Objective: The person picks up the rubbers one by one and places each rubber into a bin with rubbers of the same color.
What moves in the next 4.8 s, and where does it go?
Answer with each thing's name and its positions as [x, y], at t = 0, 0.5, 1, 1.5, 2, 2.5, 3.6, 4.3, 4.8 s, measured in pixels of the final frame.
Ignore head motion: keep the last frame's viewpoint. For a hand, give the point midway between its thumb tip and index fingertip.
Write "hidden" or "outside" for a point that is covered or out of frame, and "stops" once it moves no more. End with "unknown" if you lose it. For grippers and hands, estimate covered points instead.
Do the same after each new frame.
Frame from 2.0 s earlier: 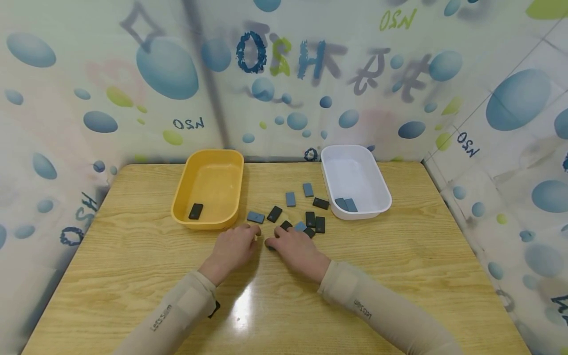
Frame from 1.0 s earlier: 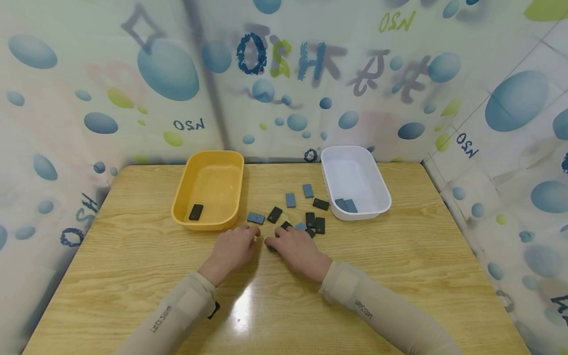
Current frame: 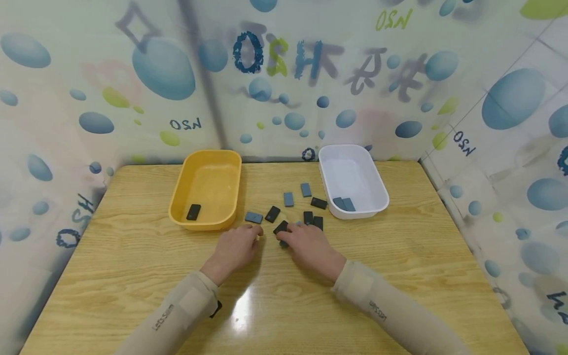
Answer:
blue rubber: [284, 244] [292, 241] [302, 235] [312, 224] [324, 211] [336, 203] [354, 195] [354, 201] [354, 201]
right hand: [278, 242] [287, 239] [296, 235] [306, 226] [316, 212] [328, 204] [349, 197] stops

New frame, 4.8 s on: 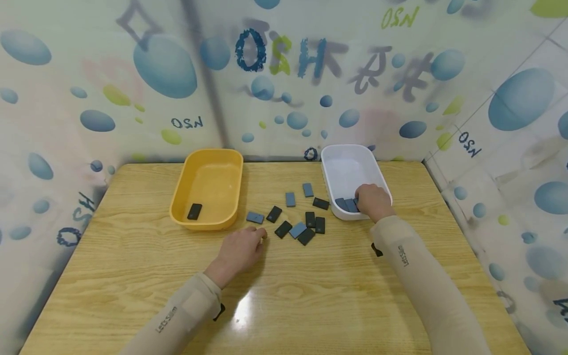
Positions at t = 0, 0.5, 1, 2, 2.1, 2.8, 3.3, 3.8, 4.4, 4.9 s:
left hand: [257, 242] [259, 240] [264, 238] [275, 230] [277, 230] [283, 228] stops
right hand: [354, 200] [354, 192] [338, 200] [319, 236] [318, 238] [316, 243] stops

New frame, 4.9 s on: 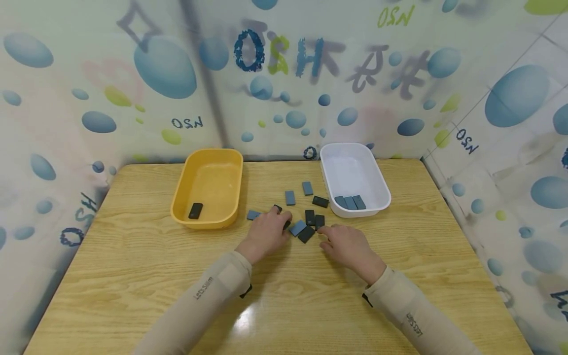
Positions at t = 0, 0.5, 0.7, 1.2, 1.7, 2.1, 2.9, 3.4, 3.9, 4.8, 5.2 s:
black rubber: [287, 226] [289, 226] [288, 226] [284, 220] [271, 214] [260, 209] [233, 198] [212, 195] [210, 203] stops
left hand: [283, 227] [286, 228] [287, 228] [282, 223] [269, 216] [261, 212] [233, 199] [211, 197] [208, 204] stops

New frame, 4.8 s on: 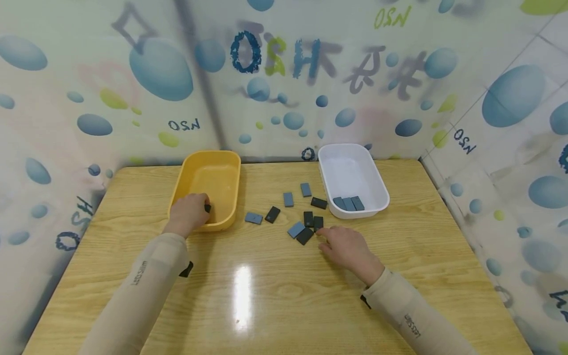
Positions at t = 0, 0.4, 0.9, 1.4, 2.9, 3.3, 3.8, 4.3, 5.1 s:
left hand: [202, 208] [202, 208] [203, 204] [202, 195] [258, 210] [265, 214] [268, 215] [272, 212] [273, 212]

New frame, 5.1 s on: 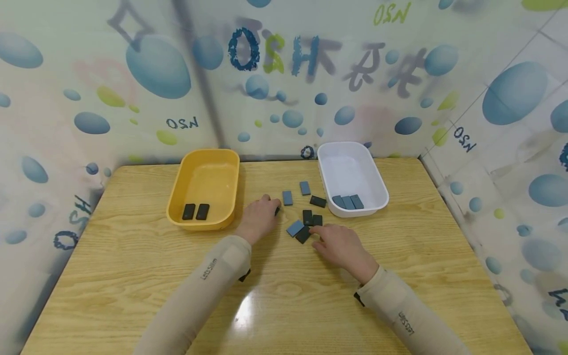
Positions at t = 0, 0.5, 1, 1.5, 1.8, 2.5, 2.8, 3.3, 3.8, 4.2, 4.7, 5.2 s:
black rubber: [276, 210] [277, 210] [278, 209] [278, 208] [278, 207] [278, 207] [275, 207] [266, 207] [248, 205] [230, 201] [214, 200] [215, 206]
left hand: [272, 210] [272, 210] [274, 210] [275, 210] [276, 210] [275, 209] [273, 209] [264, 208] [247, 206] [230, 202] [213, 201] [213, 206]

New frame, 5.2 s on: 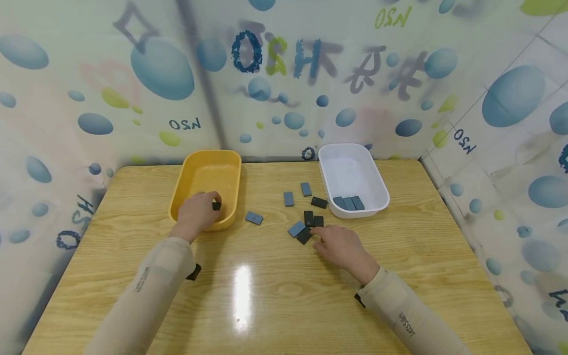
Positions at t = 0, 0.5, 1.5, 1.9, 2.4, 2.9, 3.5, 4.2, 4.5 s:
left hand: [215, 206] [215, 208] [212, 208] [212, 204] [226, 207] [245, 225] [249, 243] [243, 245] [242, 247]

